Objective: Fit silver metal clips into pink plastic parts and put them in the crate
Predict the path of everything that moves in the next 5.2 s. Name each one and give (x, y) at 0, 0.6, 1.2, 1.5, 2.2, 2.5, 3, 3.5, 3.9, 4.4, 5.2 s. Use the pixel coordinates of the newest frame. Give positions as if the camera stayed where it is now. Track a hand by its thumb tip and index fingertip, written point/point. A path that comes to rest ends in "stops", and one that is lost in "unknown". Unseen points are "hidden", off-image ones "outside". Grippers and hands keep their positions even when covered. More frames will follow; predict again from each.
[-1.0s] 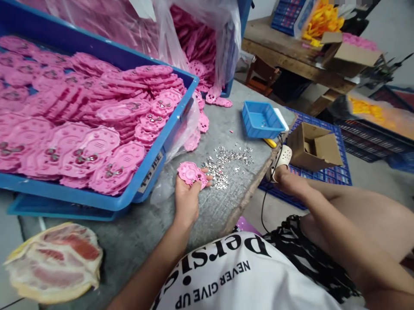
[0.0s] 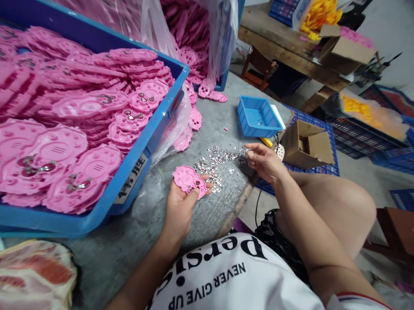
pink plastic part: (190, 181) (199, 188) (192, 185) (191, 188) (190, 187) (190, 185) (190, 185) stops
silver metal clip: (246, 151) (233, 167) (206, 190) (207, 188) hidden hidden hidden hidden hidden hidden hidden
left hand: (203, 185)/(194, 175) (211, 194)/(205, 183) (210, 191)/(196, 183) (205, 187)/(197, 182) (202, 186)/(196, 181) (201, 186)/(196, 181) (200, 184)/(195, 181) (198, 183)/(193, 178) (197, 182)/(192, 171) (198, 182)/(194, 177) (197, 183)/(194, 177)
right hand: (246, 154)/(247, 151) (233, 172)/(235, 169) (207, 193)/(211, 189) (206, 189)/(214, 189) (218, 174)/(223, 176) (234, 167)/(235, 165) (246, 166)/(238, 165) (252, 168)/(235, 165) (251, 168)/(234, 164) (245, 167)/(229, 166) (246, 161)/(230, 157)

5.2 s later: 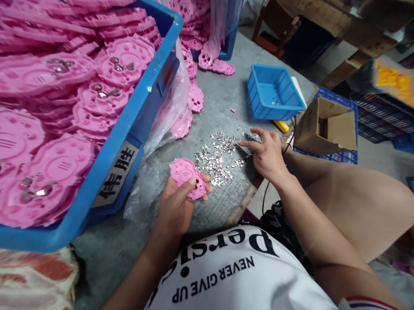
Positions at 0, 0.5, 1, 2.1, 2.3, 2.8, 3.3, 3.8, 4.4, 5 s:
pink plastic part: (188, 177) (188, 178) (189, 178) (175, 175) (176, 176) (176, 176) (177, 175) (178, 176) (190, 177) (191, 177)
silver metal clip: hidden hidden hidden hidden hidden hidden (243, 153) (238, 158) (208, 187) (210, 185)
left hand: (198, 177)/(194, 170) (199, 178)/(195, 173) (200, 179)/(195, 174) (188, 175)/(180, 168) (188, 175)/(181, 170) (189, 175)/(182, 169) (189, 175)/(182, 169) (193, 176)/(184, 169) (210, 185)/(195, 175) (212, 185)/(196, 175)
right hand: (255, 149)/(237, 144) (235, 153)/(230, 154) (242, 151)/(240, 153) (243, 156)/(238, 156) (246, 148)/(243, 151) (243, 151)/(240, 156) (247, 154)/(251, 157) (240, 158)/(244, 159) (206, 187)/(214, 188) (210, 184)/(215, 179)

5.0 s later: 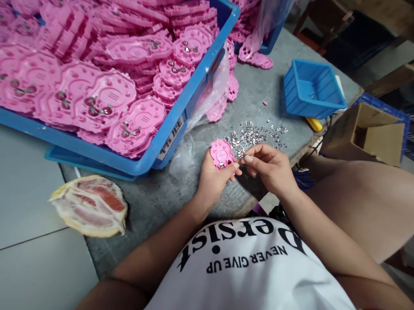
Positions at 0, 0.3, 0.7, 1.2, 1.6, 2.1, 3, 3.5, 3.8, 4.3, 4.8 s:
pink plastic part: (222, 153) (222, 153) (222, 154) (228, 159) (232, 163) (233, 165) (208, 148) (200, 146) (199, 146) (207, 147) (216, 151)
silver metal clip: (241, 160) (240, 161) (238, 163) (240, 162) (236, 167) (235, 171) hidden hidden hidden hidden hidden
silver metal clip: hidden hidden hidden hidden hidden hidden hidden hidden hidden (235, 148) (232, 158)
left hand: (241, 163)/(226, 153) (241, 163)/(227, 153) (242, 164)/(225, 154) (218, 147)/(234, 154) (217, 150)/(240, 153) (220, 149)/(243, 153) (222, 151)/(210, 142) (215, 149)/(203, 139) (213, 149)/(202, 140) (222, 152)/(211, 144) (232, 159)/(218, 149)
right hand: (243, 158)/(244, 158) (240, 162)/(239, 161) (238, 165)/(243, 164) (239, 162)/(244, 168) (239, 165)/(242, 173) (239, 167)/(241, 172) (243, 171)/(238, 172) (245, 164)/(237, 162) (236, 154)/(231, 154) (234, 148)/(237, 152) (231, 156)/(235, 163)

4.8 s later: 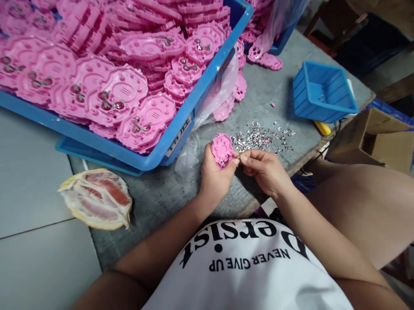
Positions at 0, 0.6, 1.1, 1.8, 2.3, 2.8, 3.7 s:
pink plastic part: (223, 150) (223, 151) (224, 151) (236, 163) stops
silver metal clip: (239, 158) (237, 160) (239, 160) (240, 169) (240, 170) (241, 170) hidden
left hand: (237, 160)/(224, 149) (240, 160)/(226, 151) (241, 163)/(228, 152) (235, 154)/(241, 148) (238, 158)/(243, 149) (244, 167)/(244, 151) (249, 172)/(244, 157)
right hand: (238, 156)/(241, 164) (237, 160)/(244, 164) (238, 159)/(244, 165) (242, 163)/(246, 170) (242, 167)/(247, 171) (243, 164)/(242, 164) (237, 158)/(243, 155)

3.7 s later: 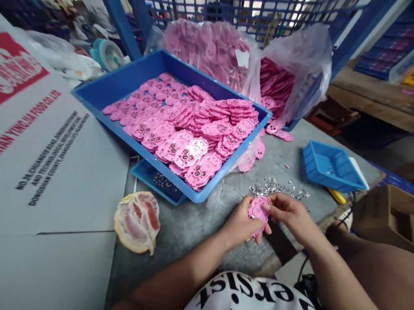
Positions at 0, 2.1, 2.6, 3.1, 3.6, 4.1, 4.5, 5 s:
pink plastic part: hidden hidden hidden (263, 176) (263, 176) (274, 169) (252, 209) (239, 201)
left hand: (269, 223)/(263, 207) (256, 199)/(255, 200) unknown
right hand: (260, 207)/(264, 206) (267, 134)/(270, 132) unknown

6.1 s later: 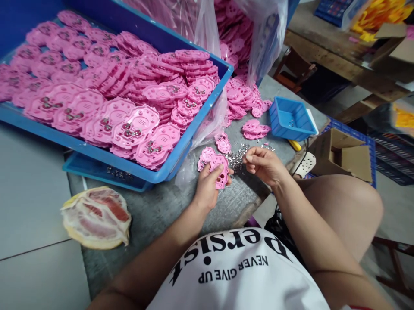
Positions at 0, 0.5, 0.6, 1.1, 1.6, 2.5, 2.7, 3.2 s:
silver metal clip: (245, 157) (244, 161) (243, 164) (236, 173) (240, 167) (233, 170) stops
left hand: (226, 165)/(223, 164) (233, 169)/(227, 166) (236, 172)/(228, 167) (238, 175)/(228, 167) (225, 161)/(234, 162) (232, 175)/(224, 152) (228, 174)/(225, 152) (227, 173)/(224, 149)
right hand: (246, 157)/(247, 157) (245, 161)/(247, 164) (243, 164)/(245, 166) (236, 174)/(238, 176) (239, 168)/(243, 174) (231, 169)/(235, 176) stops

